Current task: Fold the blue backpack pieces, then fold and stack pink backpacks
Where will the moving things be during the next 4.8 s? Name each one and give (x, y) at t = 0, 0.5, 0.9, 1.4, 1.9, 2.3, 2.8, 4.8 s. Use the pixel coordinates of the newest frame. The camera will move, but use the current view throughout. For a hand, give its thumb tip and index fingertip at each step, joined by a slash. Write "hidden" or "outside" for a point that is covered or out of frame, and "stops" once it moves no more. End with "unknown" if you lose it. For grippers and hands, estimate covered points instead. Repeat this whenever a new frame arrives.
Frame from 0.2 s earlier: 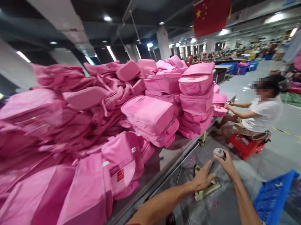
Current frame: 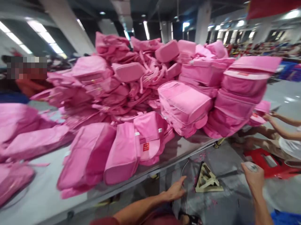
thread spool stand with triangular base: (218, 185) (205, 186) (196, 187) (196, 187) (196, 187) (196, 187) (196, 187) hidden
pink backpack: (122, 152) (122, 152) (123, 149) (139, 148) (169, 142) (160, 140) (149, 145) (209, 186)
left hand: (186, 194)/(188, 177) (132, 156)/(131, 150) (123, 149)/(120, 150) (131, 183)/(138, 168) (172, 178)/(160, 156) (154, 159)/(155, 153) (141, 163)/(142, 154) outside

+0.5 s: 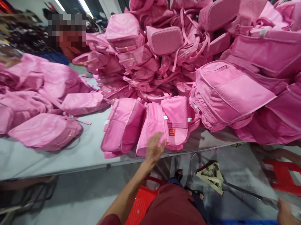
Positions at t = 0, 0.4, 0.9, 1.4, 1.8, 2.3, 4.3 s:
thread spool stand with triangular base: (225, 185) (213, 180) (213, 180) (213, 180) (213, 180) (213, 180) hidden
pink backpack: (152, 128) (152, 129) (183, 141) (221, 144) (217, 142) (203, 144) (278, 218)
left hand: (164, 140)/(163, 134) (152, 129)/(148, 129) (168, 170)/(177, 159) (219, 184)/(209, 157) (204, 161)/(204, 154) (186, 158)/(188, 150) outside

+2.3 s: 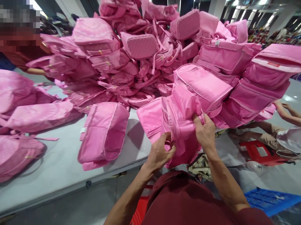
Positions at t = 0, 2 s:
pink backpack: (182, 126) (238, 167)
left hand: (171, 143)/(172, 135) (205, 210)/(205, 207)

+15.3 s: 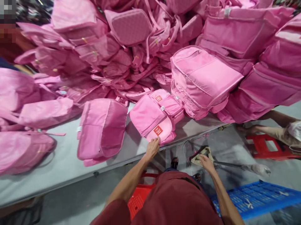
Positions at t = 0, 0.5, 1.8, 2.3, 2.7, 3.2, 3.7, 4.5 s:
pink backpack with red label: (151, 120) (149, 145) (145, 144) (155, 150) (155, 157) (168, 145) (161, 150) (224, 192)
left hand: (156, 144)/(160, 138) (141, 146)/(142, 147) (135, 139)/(138, 137) (141, 151)/(145, 149) (139, 154)/(140, 158) (161, 149)/(153, 143) (144, 146)/(142, 142) (235, 160)/(237, 152)
right hand: (198, 156)/(198, 156) (163, 146)/(159, 139) (169, 155)/(166, 146) (175, 140)/(179, 140) unknown

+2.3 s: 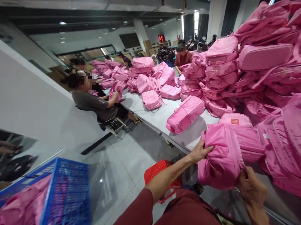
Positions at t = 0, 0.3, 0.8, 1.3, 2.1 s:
pink backpack with red label: (221, 156) (223, 161) (237, 164) (222, 161) outside
left hand: (216, 146)/(212, 147) (210, 147)/(205, 150) (228, 161)/(221, 149) (218, 145)/(215, 141) outside

